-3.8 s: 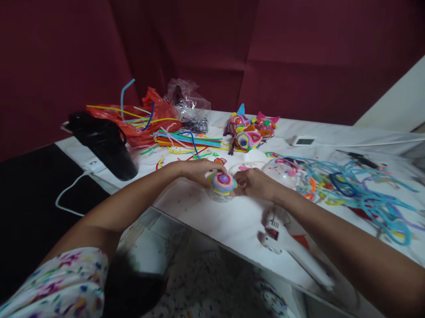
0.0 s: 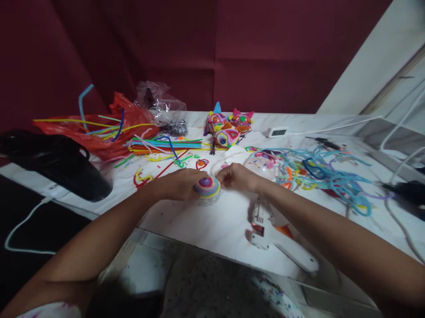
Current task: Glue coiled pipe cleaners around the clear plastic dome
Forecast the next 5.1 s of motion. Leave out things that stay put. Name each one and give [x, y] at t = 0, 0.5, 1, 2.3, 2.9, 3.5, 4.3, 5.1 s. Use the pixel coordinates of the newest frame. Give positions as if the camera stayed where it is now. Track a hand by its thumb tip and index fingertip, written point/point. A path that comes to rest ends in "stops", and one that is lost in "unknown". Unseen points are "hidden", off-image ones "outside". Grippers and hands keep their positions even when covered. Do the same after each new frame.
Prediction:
clear plastic dome with coiled pipe cleaners: [208, 189] [207, 189] [207, 188] [207, 188] [211, 187] [217, 184] [215, 183] [214, 180]
right hand: [210, 190]/[212, 183] [209, 185]/[212, 181] [217, 182]/[212, 176] [211, 185]/[207, 178] [214, 182]/[209, 177] [219, 173]/[217, 172] [226, 182]/[214, 170] [220, 166]/[223, 171]

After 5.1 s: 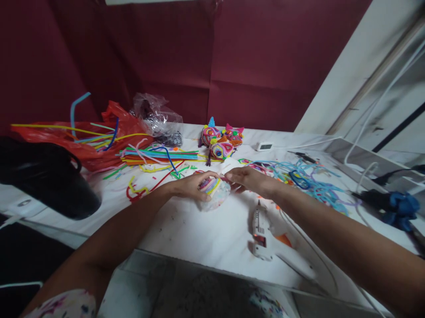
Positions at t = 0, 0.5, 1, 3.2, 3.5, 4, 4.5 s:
white hot glue gun: [273, 242] [273, 242] [273, 242] hidden [237, 239] [238, 232] [237, 228]
left hand: [207, 200]/[218, 179] [212, 198]/[218, 176] [213, 192]/[214, 176] [210, 187]/[221, 175] stops
right hand: [219, 177]/[222, 182] [214, 197]/[222, 187] [225, 190]/[227, 183] unknown

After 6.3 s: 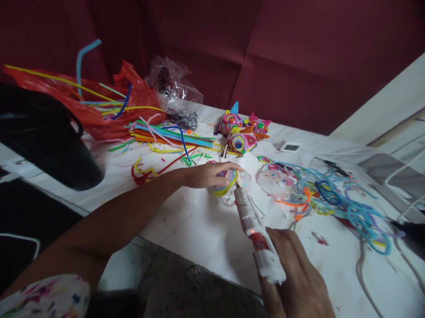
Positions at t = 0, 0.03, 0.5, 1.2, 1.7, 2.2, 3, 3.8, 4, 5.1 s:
white hot glue gun: [257, 237] [257, 237] [255, 255] [281, 231] [278, 248] stops
left hand: [227, 183]/[241, 171] [227, 183]/[241, 171] [226, 183]/[241, 171] [226, 183]/[240, 171] [225, 184]/[242, 171] [226, 184]/[240, 173] [226, 185]/[241, 176] [227, 192]/[244, 177] [225, 192]/[245, 178] [229, 197]/[248, 177]
right hand: [263, 261]/[250, 231] [262, 262]/[249, 231] [269, 279]/[255, 238] [283, 258]/[282, 231] [256, 187]/[241, 188] [239, 182]/[231, 186] [236, 184]/[228, 179] [237, 186]/[231, 181] [238, 186]/[231, 181] [245, 192]/[234, 193]

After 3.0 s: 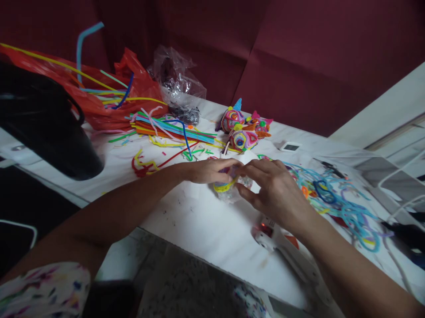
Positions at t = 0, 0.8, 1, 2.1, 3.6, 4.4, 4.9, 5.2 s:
left hand: [227, 180]/[243, 172] [228, 187]/[246, 173] [227, 187]/[247, 174] [230, 192]/[250, 173] [229, 190]/[251, 172] [228, 191]/[253, 175] [229, 194]/[254, 171] [229, 195]/[254, 176]
right hand: [237, 180]/[230, 175] [238, 181]/[232, 177] [239, 182]/[232, 176] [246, 188]/[235, 188] [251, 197]/[238, 186] [251, 208]/[235, 192] [253, 204]/[235, 195] [254, 202]/[237, 193]

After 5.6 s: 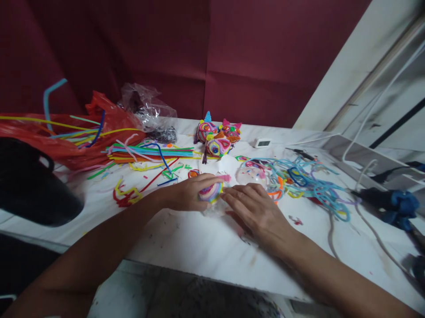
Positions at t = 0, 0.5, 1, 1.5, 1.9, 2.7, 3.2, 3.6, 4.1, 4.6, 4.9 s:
clear plastic dome with coiled pipe cleaners: [212, 195] [215, 196] [217, 196] [220, 204] [221, 211] [219, 211] stops
white hot glue gun: [250, 238] [250, 238] [268, 227] [288, 228] [297, 237] stops
left hand: [209, 205]/[224, 182] [208, 205]/[226, 180] [208, 206]/[224, 182] [206, 216]/[228, 193] [209, 221]/[234, 197] [210, 218]/[235, 196] [211, 219]/[234, 195] [211, 220]/[234, 196] [211, 220]/[233, 197] [210, 224]/[228, 204] [208, 224]/[226, 204]
right hand: [229, 205]/[216, 199] [269, 230]/[263, 212] [282, 243]/[273, 228] [291, 239]/[280, 227] [241, 225]/[229, 210] [232, 235]/[220, 220] [229, 219]/[221, 215] [227, 221]/[224, 220] [225, 219]/[223, 218] [222, 218]/[222, 207] [221, 218]/[222, 207]

